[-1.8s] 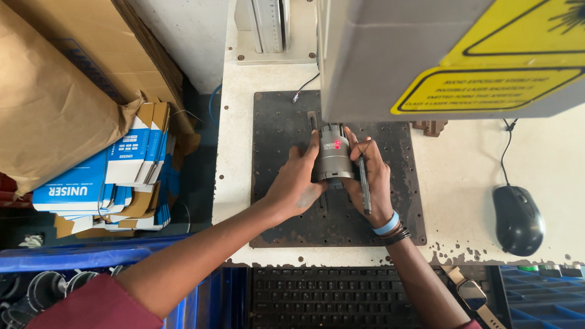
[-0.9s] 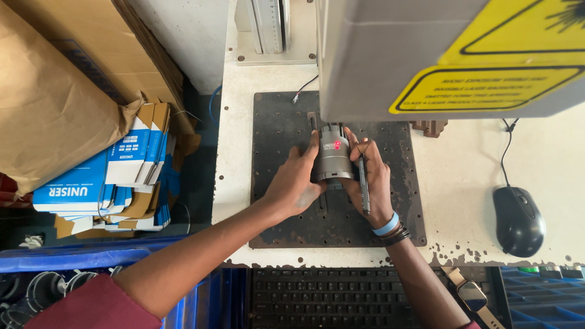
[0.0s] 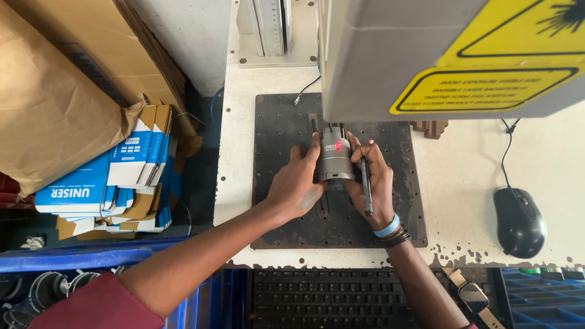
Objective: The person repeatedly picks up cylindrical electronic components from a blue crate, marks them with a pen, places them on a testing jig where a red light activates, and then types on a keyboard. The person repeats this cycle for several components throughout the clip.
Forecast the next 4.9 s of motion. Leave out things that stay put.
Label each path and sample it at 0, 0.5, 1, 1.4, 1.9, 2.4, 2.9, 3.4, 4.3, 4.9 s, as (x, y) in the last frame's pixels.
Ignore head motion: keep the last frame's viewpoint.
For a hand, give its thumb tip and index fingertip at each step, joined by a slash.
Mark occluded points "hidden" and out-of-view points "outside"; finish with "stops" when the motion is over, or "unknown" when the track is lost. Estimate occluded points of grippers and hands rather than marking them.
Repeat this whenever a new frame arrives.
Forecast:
black marker pen: (366, 185) (366, 184) (366, 184) (365, 183) (365, 182) (444, 295) outside stops
left hand: (323, 187)/(312, 133) (324, 187)/(313, 133) (325, 188)/(310, 133) (326, 186)/(310, 132) (330, 188)/(311, 131) (332, 198)/(308, 126) (277, 176)/(278, 151) (280, 176)/(278, 151) stops
right hand: (338, 173)/(356, 161) (338, 173)/(355, 161) (336, 174)/(355, 159) (335, 173)/(355, 158) (337, 173)/(357, 159) (419, 251)/(426, 244) (405, 309)/(414, 311) (408, 309)/(412, 311) stops

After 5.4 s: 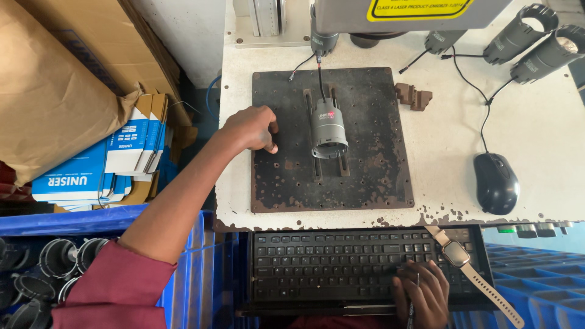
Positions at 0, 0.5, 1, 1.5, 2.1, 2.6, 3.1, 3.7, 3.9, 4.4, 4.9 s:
black marker pen: (413, 302) (413, 302) (412, 303) (410, 302) (411, 301) (411, 301) (412, 301) (410, 301) (410, 301) (411, 301) (411, 289)
left hand: (273, 153)/(271, 132) (273, 153)/(271, 133) (273, 153)/(271, 133) (272, 154)/(270, 133) (271, 153)/(269, 133) (272, 152)/(269, 132) (272, 151)/(270, 133) (272, 152)/(270, 133) (272, 151)/(270, 133) (271, 151)/(269, 132) (275, 141)/(276, 126)
right hand: (397, 276)/(399, 280) (398, 277)/(399, 284) (398, 278)/(397, 284) (394, 277)/(396, 277) (396, 277)/(397, 281) (396, 277)/(396, 281) (397, 277)/(397, 281) (396, 278)/(396, 280) (395, 277)/(396, 281) (396, 277)/(397, 282) (387, 248)/(396, 240)

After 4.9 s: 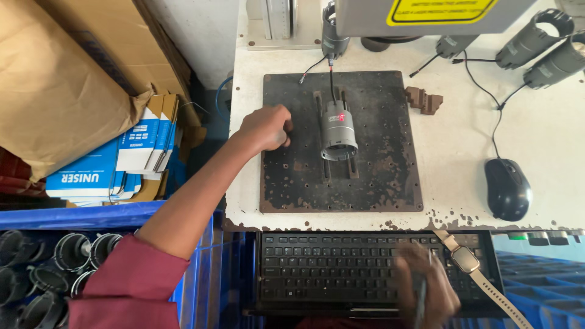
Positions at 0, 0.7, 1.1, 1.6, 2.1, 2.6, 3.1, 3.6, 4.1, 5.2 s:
grey cylindrical lamp housing with cable: (338, 132) (358, 141) (384, 215) (352, 254) (336, 225) (332, 238) (334, 238) (324, 229) stops
black marker pen: (422, 294) (357, 213) outside outside outside outside outside outside outside outside
left hand: (287, 142)/(288, 128) (329, 154)/(334, 106) (358, 275)/(356, 172) outside/(289, 190) (321, 249)/(293, 162) (306, 264)/(288, 170) (301, 262)/(287, 176) (314, 256)/(285, 163) (305, 262)/(286, 164) (297, 259)/(290, 179)
right hand: (398, 251)/(407, 244) (338, 164)/(371, 169) (372, 272)/(417, 296) outside (303, 275)/(365, 296) (285, 283)/(355, 301) (290, 285)/(353, 296) (285, 265)/(338, 290) (293, 262)/(337, 286) (298, 260)/(330, 292)

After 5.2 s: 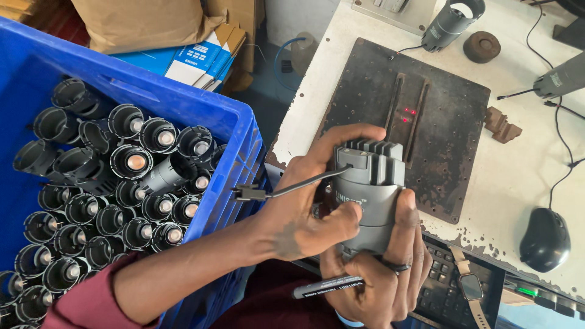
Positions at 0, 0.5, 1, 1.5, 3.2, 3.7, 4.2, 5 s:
grey cylindrical lamp housing with cable: (367, 197) (359, 159) (121, 190) (142, 193) hidden hidden hidden hidden
grey cylindrical lamp housing with cable: (562, 79) hidden hidden hidden (480, 169) (422, 211) (415, 232) (414, 234)
black marker pen: (333, 285) (350, 260) hidden hidden (508, 247) outside (517, 328) (504, 328)
left hand: (348, 209)/(371, 136) (360, 162)/(339, 112) (83, 173)/(111, 185) (107, 191)/(129, 200) (428, 193)/(429, 125) (446, 200)/(447, 180) (452, 219)/(444, 211) (453, 228)/(448, 214)
right hand: (343, 213)/(364, 251) (315, 195)/(362, 224) (355, 187)/(387, 178) unknown

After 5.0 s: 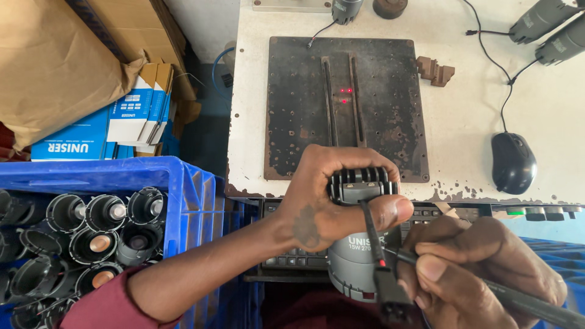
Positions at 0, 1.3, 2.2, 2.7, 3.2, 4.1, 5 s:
black marker pen: (484, 287) (489, 291) (479, 296) (481, 297) (480, 298) (461, 265) (450, 258)
left hand: (401, 213)/(398, 195) (404, 215)/(399, 198) (400, 219)/(395, 203) (401, 221)/(396, 204) (400, 222)/(395, 205) (392, 208)/(399, 195) (386, 201)/(397, 186)
right hand: (431, 254)/(438, 261) (439, 259)/(449, 263) (438, 263)/(443, 267) (438, 262)/(444, 267) (439, 262)/(444, 265) (406, 235)/(440, 236) (397, 210)/(422, 222)

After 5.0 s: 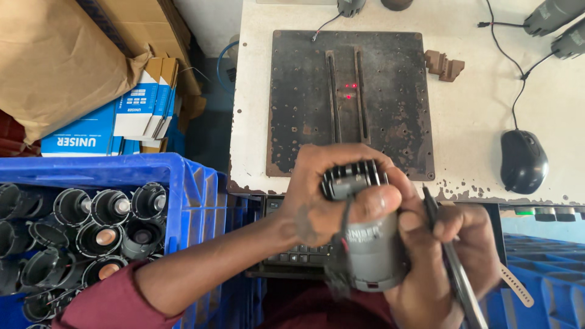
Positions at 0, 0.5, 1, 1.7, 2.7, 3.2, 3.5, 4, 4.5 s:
grey cylindrical lamp housing with cable: (367, 228) (375, 179) (347, 97) (350, 96) stops
black marker pen: (452, 260) (429, 234) (376, 141) (384, 139) stops
left hand: (388, 202)/(400, 186) (391, 140)/(379, 136) (340, 129)/(330, 115) (337, 122)/(328, 99) (336, 124)/(327, 89) stops
right hand: (400, 211)/(425, 223) (400, 187)/(411, 198) (370, 112)/(375, 117) (359, 118)/(376, 117) stops

